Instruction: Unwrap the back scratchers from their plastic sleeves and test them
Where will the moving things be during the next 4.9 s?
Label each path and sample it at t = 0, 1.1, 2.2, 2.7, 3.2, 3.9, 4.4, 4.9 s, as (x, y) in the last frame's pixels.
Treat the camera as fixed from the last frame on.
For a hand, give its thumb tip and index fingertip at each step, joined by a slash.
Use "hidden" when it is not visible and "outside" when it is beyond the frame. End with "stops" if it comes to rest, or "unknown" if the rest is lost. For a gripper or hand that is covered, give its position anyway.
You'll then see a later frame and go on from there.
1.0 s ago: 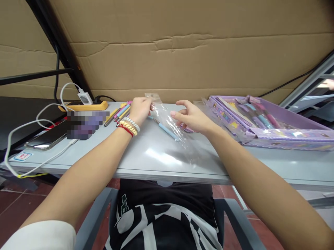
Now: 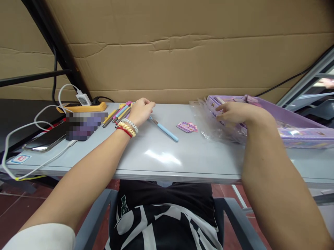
yellow back scratcher: hidden hidden hidden hidden hidden (269, 83) (213, 98) (167, 113)
clear plastic sleeve: hidden hidden hidden hidden hidden (277, 73) (214, 96) (167, 111)
yellow handle grip: hidden hidden hidden hidden hidden (261, 98) (212, 101) (174, 126)
pink label card: hidden hidden hidden hidden hidden (294, 41) (217, 80) (154, 87)
left hand: (154, 104)/(151, 107) (161, 126)/(163, 128) (161, 127)/(162, 127) (161, 127)/(162, 127) (161, 128)/(161, 127) (162, 128)/(161, 127) (164, 126)/(162, 124) (174, 106)/(168, 116)
right hand: (218, 118)/(216, 111) (176, 126)/(170, 124) (244, 114)/(242, 115) (243, 119)/(242, 122) (240, 119)/(242, 122) (271, 92)/(269, 95) (212, 91)/(218, 90) (170, 120)/(175, 117)

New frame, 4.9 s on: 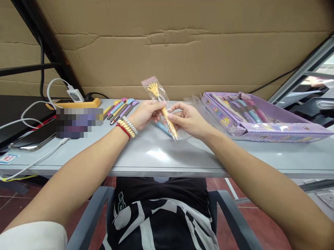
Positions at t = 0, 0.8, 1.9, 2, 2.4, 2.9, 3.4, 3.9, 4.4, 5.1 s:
yellow back scratcher: (163, 109) (143, 95) (151, 93) (150, 93) (153, 97) (156, 93) (161, 95) (189, 82) (216, 56) (202, 85)
clear plastic sleeve: (163, 108) (141, 93) (150, 91) (149, 91) (151, 95) (147, 92) (147, 93) (129, 85) (155, 117) (161, 129)
yellow handle grip: (170, 123) (158, 104) (166, 102) (165, 101) (167, 103) (175, 99) (181, 100) (208, 83) (227, 75) (193, 105)
pink label card: (149, 82) (110, 75) (115, 71) (115, 72) (115, 79) (107, 78) (109, 79) (89, 85) (139, 90) hidden
left hand: (170, 102)/(164, 112) (149, 86)/(145, 95) (153, 84)/(151, 94) (152, 83)/(149, 93) (130, 74)/(136, 85) (121, 75)/(127, 82) (126, 76)/(128, 83) (107, 83)/(107, 83) (149, 96)/(148, 99) (155, 99)/(151, 104)
right hand: (166, 116)/(171, 113) (176, 116)/(176, 117) (177, 110)/(177, 110) (178, 110)/(178, 112) (181, 111)/(181, 113) (183, 105)/(186, 105) (180, 105)/(182, 109) (219, 74)/(219, 87) (234, 76)/(229, 86) (191, 97)/(189, 104)

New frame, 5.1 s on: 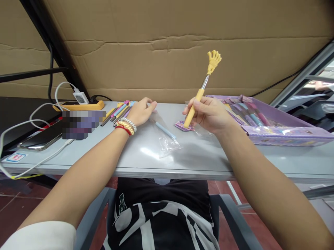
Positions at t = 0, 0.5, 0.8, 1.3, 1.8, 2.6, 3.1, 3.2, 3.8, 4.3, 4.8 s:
yellow back scratcher: (202, 89) (199, 102) (192, 103) (202, 107) (217, 104) (222, 95) (209, 99) (211, 99) (224, 101) (199, 103) (126, 102)
yellow handle grip: (194, 108) (180, 107) (175, 109) (180, 118) (185, 116) (121, 96) (119, 105) (119, 104) (116, 105) (113, 108) (113, 108)
left hand: (157, 102)/(153, 106) (174, 108)/(169, 119) (173, 111)/(164, 119) (184, 121)/(181, 124) (198, 127)/(177, 128) (123, 103)/(123, 103) (119, 108)/(116, 108) (119, 108)/(116, 107) (126, 103)/(123, 103) (188, 118)/(188, 113) (127, 105)/(123, 107)
right hand: (191, 101)/(190, 107) (185, 99)/(182, 105) (183, 102)/(184, 105) (187, 101)/(201, 111) (191, 100)/(211, 102) (251, 78)/(237, 90) (257, 65)/(218, 95) (268, 63)/(223, 99) (276, 65)/(233, 98) (240, 76)/(203, 102) (233, 73)/(194, 94)

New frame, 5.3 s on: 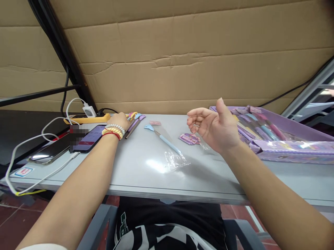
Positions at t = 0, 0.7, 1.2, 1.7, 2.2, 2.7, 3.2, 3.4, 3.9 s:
blue back scratcher: (163, 139) (163, 139) (162, 136) (159, 128) (147, 100) (173, 124) (205, 115) (199, 118) (196, 137)
yellow back scratcher: (130, 117) (128, 123) stops
clear plastic sleeve: (168, 146) (167, 151) (168, 145) (180, 141) (171, 147) (174, 155) stops
blue handle grip: (170, 145) (170, 145) (167, 140) (167, 133) (158, 95) (174, 126) (177, 127) (179, 128) (174, 138)
pink label card: (155, 123) (155, 123) (155, 123) (171, 121) (162, 122) hidden hidden hidden hidden
left hand: (129, 122)/(124, 121) (149, 122)/(155, 121) (145, 130)/(153, 120) (144, 121)/(148, 121) (134, 109)/(135, 107) (167, 122)/(172, 122) (185, 126)/(180, 115) (184, 126)/(180, 129) (189, 146)/(169, 141)
right hand: (226, 91)/(191, 116) (169, 144)/(175, 146) (173, 141)/(177, 147) (184, 136)/(184, 139) (179, 144)/(179, 147) (179, 126)/(175, 128) (194, 114)/(193, 116) (186, 117)/(189, 120) (172, 131)/(188, 136)

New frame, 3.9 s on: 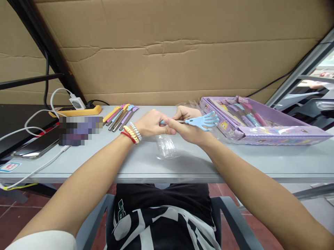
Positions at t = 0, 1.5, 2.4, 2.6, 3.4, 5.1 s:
blue back scratcher: (185, 122) (194, 99) (211, 87) (203, 92) (170, 119) (120, 114)
blue handle grip: (164, 123) (171, 118) (114, 97) (116, 107) hidden hidden
left hand: (180, 133)/(162, 130) (191, 123)/(169, 126) (117, 102)/(117, 104) (118, 111)/(113, 111) (161, 100)/(163, 111) (121, 113)/(112, 111)
right hand: (164, 119)/(179, 124) (171, 100)/(185, 97) (244, 56)/(211, 88) (240, 60)/(201, 98) (156, 121)/(157, 110) (158, 124)/(162, 122)

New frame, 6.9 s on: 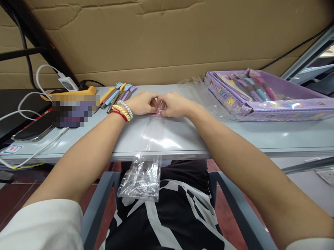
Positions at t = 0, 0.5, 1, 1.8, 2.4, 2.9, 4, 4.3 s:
clear plastic sleeve: (146, 154) (148, 155) (146, 151) (136, 147) (129, 141) (134, 141) (151, 53) (215, 66)
pink label card: (157, 112) (158, 111) (158, 106) (159, 104) (167, 89) (181, 105) hidden hidden
left hand: (156, 111)/(159, 108) (157, 102)/(157, 107) (157, 108)/(162, 102) (158, 104)/(162, 86) (155, 107)/(158, 98) (159, 104)/(161, 98) (122, 60)/(116, 64) (145, 80)/(139, 77)
right hand: (163, 113)/(158, 110) (167, 108)/(158, 105) (156, 104)/(159, 98) (164, 101)/(163, 104) (173, 90)/(171, 92) unknown

